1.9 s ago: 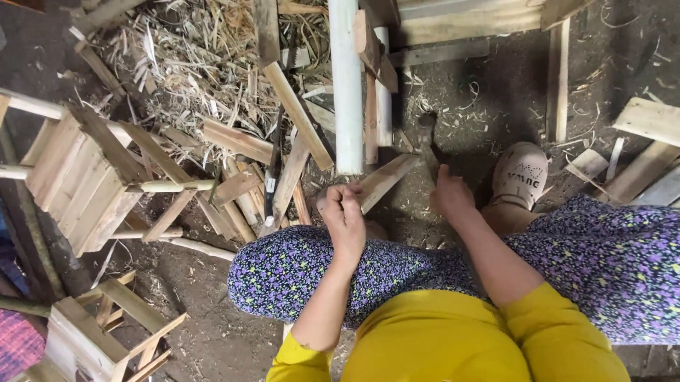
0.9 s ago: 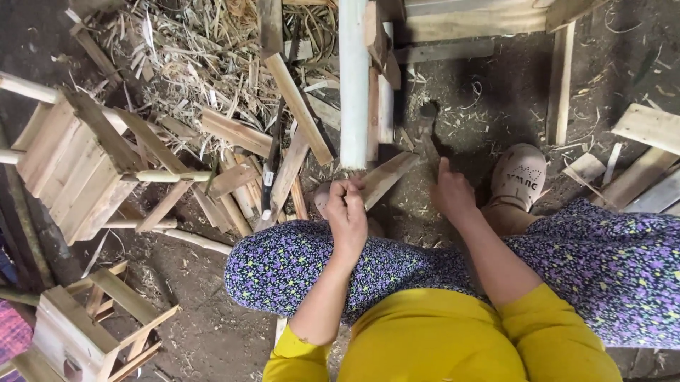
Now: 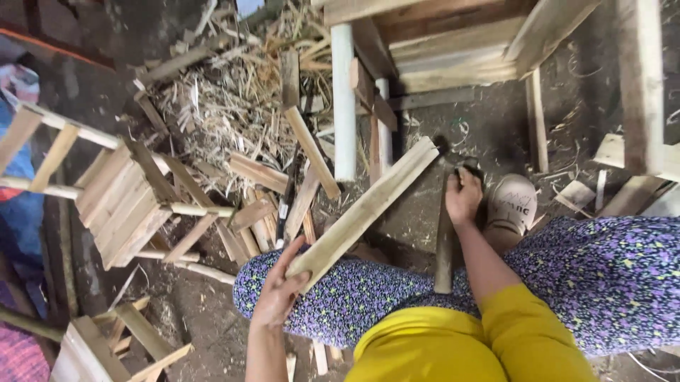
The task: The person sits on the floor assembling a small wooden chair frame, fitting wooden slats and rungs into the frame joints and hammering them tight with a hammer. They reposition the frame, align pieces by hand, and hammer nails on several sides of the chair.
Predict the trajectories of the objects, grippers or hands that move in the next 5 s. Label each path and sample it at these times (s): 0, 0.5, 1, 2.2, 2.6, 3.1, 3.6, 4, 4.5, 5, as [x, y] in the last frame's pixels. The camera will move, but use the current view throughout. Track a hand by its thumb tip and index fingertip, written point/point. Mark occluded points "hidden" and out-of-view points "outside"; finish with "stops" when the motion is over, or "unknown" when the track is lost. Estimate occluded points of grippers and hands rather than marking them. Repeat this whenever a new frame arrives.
hammer with wooden handle: [447, 218] [449, 217] [449, 217] [449, 217] [449, 217] [449, 217] hidden hidden hidden [467, 191]
long pale wooden slat: [363, 214] [421, 217] [443, 188] [399, 67] [418, 56] [450, 34] [455, 7] [459, 3] [461, 1] [457, 11]
left hand: [308, 280]/[303, 238] [365, 309]/[366, 261] [416, 285]/[412, 252] [297, 69]/[302, 52] [314, 68]/[317, 46] [317, 68]/[327, 58] [334, 60]/[333, 53] [335, 57]/[330, 48] [331, 55]/[333, 43] [323, 62]/[334, 48]
right hand: [453, 179]/[460, 169] [498, 132]/[495, 115] [481, 135]/[471, 95] [394, 90]/[392, 84] [427, 71]/[403, 45] [440, 55]/[412, 12] [414, 30]/[384, 21] [411, 34]/[379, 15] [411, 112]/[408, 83] [455, 207]/[463, 184]

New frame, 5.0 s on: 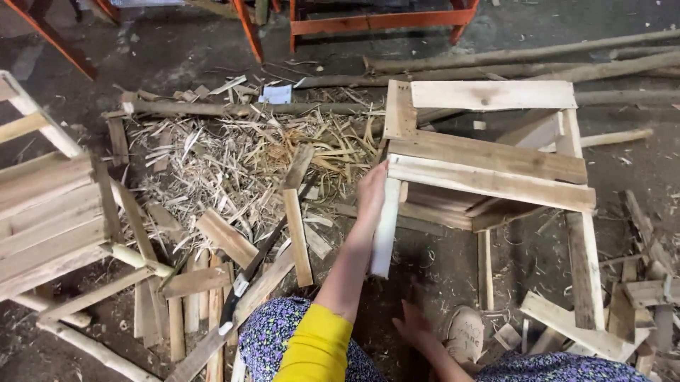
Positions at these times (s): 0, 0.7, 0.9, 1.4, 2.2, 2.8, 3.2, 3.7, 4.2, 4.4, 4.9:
hammer with wooden handle: [416, 308] [420, 307] [421, 302] [422, 307] [434, 311] [503, 278] [439, 197] [439, 185] [446, 192] [477, 198] [475, 194]
long pale wooden slat: [491, 184] [492, 180] [487, 177] [495, 185] [497, 185] [493, 184] [498, 186] [495, 188] [498, 184] [494, 187] [504, 187]
left hand: [382, 169]/[386, 162] [395, 166]/[394, 161] [389, 166]/[387, 163] [381, 169]/[388, 163] [411, 176]/[397, 150] [414, 179]/[404, 144] [426, 182]/[417, 149] [424, 179]/[417, 151] [424, 176]/[412, 146] [402, 166]/[386, 167] [433, 203]/[442, 172]
right hand: [396, 320]/[404, 301] [401, 318]/[406, 301] [403, 319]/[405, 302] [409, 321]/[422, 304] [432, 310]/[433, 312] [495, 304]/[509, 262] [464, 233]/[465, 181] [468, 222]/[465, 170] [469, 225]/[467, 173] [493, 233]/[501, 169] [492, 230]/[494, 171]

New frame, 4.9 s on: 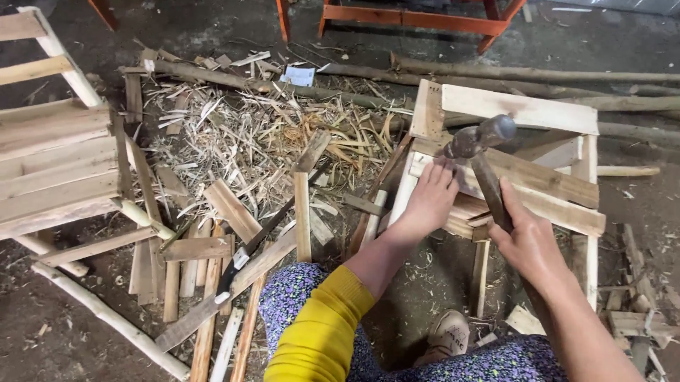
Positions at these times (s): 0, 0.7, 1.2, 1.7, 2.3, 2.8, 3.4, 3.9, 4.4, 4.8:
hammer with wooden handle: [491, 191] [475, 165] [485, 156] [493, 162] [472, 177] [476, 178] [511, 148] [503, 175] [519, 322] [415, 346]
long pale wooden slat: [508, 196] [513, 194] [510, 192] [512, 194] [508, 196] [504, 198] [499, 199] [494, 198] [484, 190] [484, 190]
left hand: [439, 202]/[451, 175] [456, 212]/[461, 163] [459, 219]/[461, 163] [460, 219]/[460, 167] [453, 217]/[449, 182] [451, 222]/[447, 178] [448, 225]/[451, 177] [442, 223]/[448, 176] [352, 172]/[343, 163] [344, 203]/[336, 207]
right hand: [495, 231]/[506, 176] [490, 200]/[487, 141] [492, 192]/[493, 131] [490, 168]/[489, 137] [485, 210]/[484, 159] [487, 208]/[484, 155] [516, 185]/[515, 122] [502, 216]/[514, 152] [507, 368]/[515, 317] [417, 381]/[419, 339]

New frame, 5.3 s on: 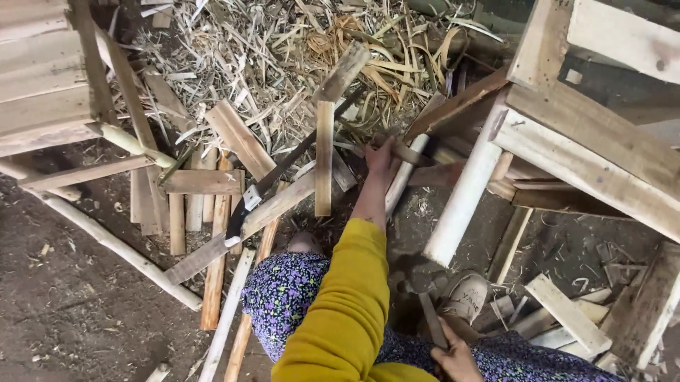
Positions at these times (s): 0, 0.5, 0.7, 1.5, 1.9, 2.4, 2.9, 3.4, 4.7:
hammer with wooden handle: [432, 318] [432, 314] [432, 311] [425, 313] [433, 321] [426, 311] [429, 309] [425, 305] [414, 297]
partly built wooden chair frame: [574, 154] [574, 154] [574, 154] [582, 153] [610, 156] [610, 156] [610, 156] [610, 156] [607, 150]
short dark wood strip: [407, 154] [403, 144] [400, 140] [439, 140] [537, 146] outside outside outside hidden
left hand: [390, 140]/[378, 139] [394, 140]/[388, 135] [391, 139]/[382, 139] [388, 133]/[385, 128] [404, 101]/[392, 105] [429, 84]/[417, 76] [468, 138]/[459, 116] [457, 130]/[440, 101] [438, 145]/[459, 120]
right hand: [434, 356]/[438, 318] [434, 351]/[437, 310] [433, 348]/[436, 309] [429, 341]/[424, 303] [432, 337]/[432, 301] [427, 333]/[430, 295] [429, 335]/[434, 297] [426, 330]/[432, 295] [413, 321]/[420, 289]

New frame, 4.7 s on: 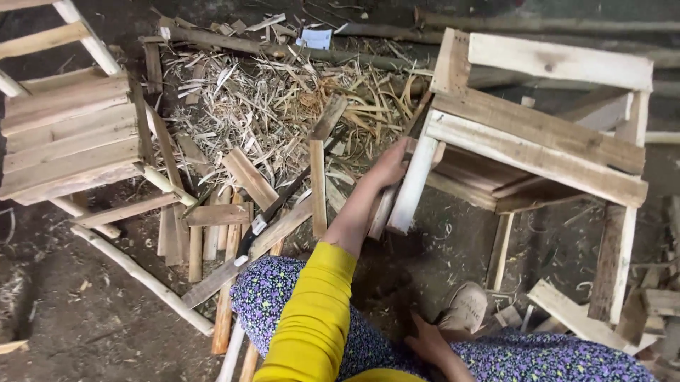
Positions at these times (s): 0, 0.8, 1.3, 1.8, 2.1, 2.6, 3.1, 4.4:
hammer with wooden handle: [409, 318] [408, 319] [423, 316] [551, 227] [507, 152] [500, 156] stops
partly built wooden chair frame: [523, 154] [532, 157] [532, 158] [533, 155] [527, 153] [509, 157] stops
left hand: [401, 167]/[414, 147] [418, 162]/[427, 130] [444, 160]/[431, 121] [449, 155]/[427, 126] [449, 156]/[427, 125] [461, 155]/[437, 103] [452, 154]/[454, 114] [443, 155]/[447, 118]
right hand: [410, 342]/[415, 311] [410, 343]/[411, 313] [422, 342]/[429, 319] [523, 250]/[545, 209] [501, 188]/[519, 120] [499, 196]/[508, 135] [493, 197]/[501, 137] [494, 194]/[504, 121]

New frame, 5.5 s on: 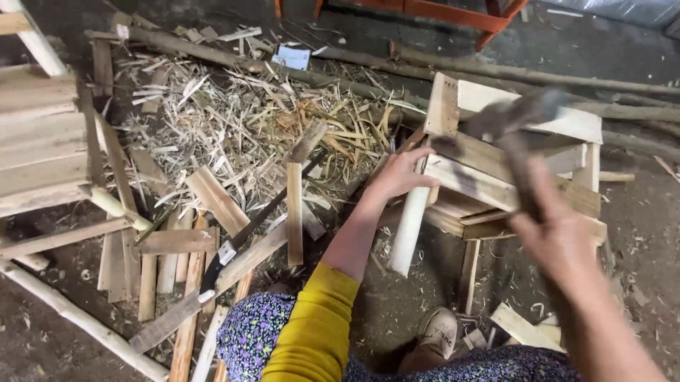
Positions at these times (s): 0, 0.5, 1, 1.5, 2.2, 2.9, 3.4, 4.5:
hammer with wooden handle: [524, 180] [509, 191] [473, 196] [480, 200] [520, 195] [576, 183] [510, 251] [386, 333]
left hand: [431, 185]/[433, 150] [433, 186]/[436, 151] [439, 185]/[432, 153] [427, 182]/[428, 148] [427, 186]/[426, 153] [427, 182]/[424, 150] [423, 184]/[421, 148] [417, 162]/[415, 143]
right hand: [521, 222]/[535, 156] [506, 228]/[521, 163] [472, 232]/[474, 180] [485, 238]/[491, 183] [516, 230]/[526, 176] [562, 202]/[612, 143] [503, 282]/[522, 217] [389, 351]/[384, 320]

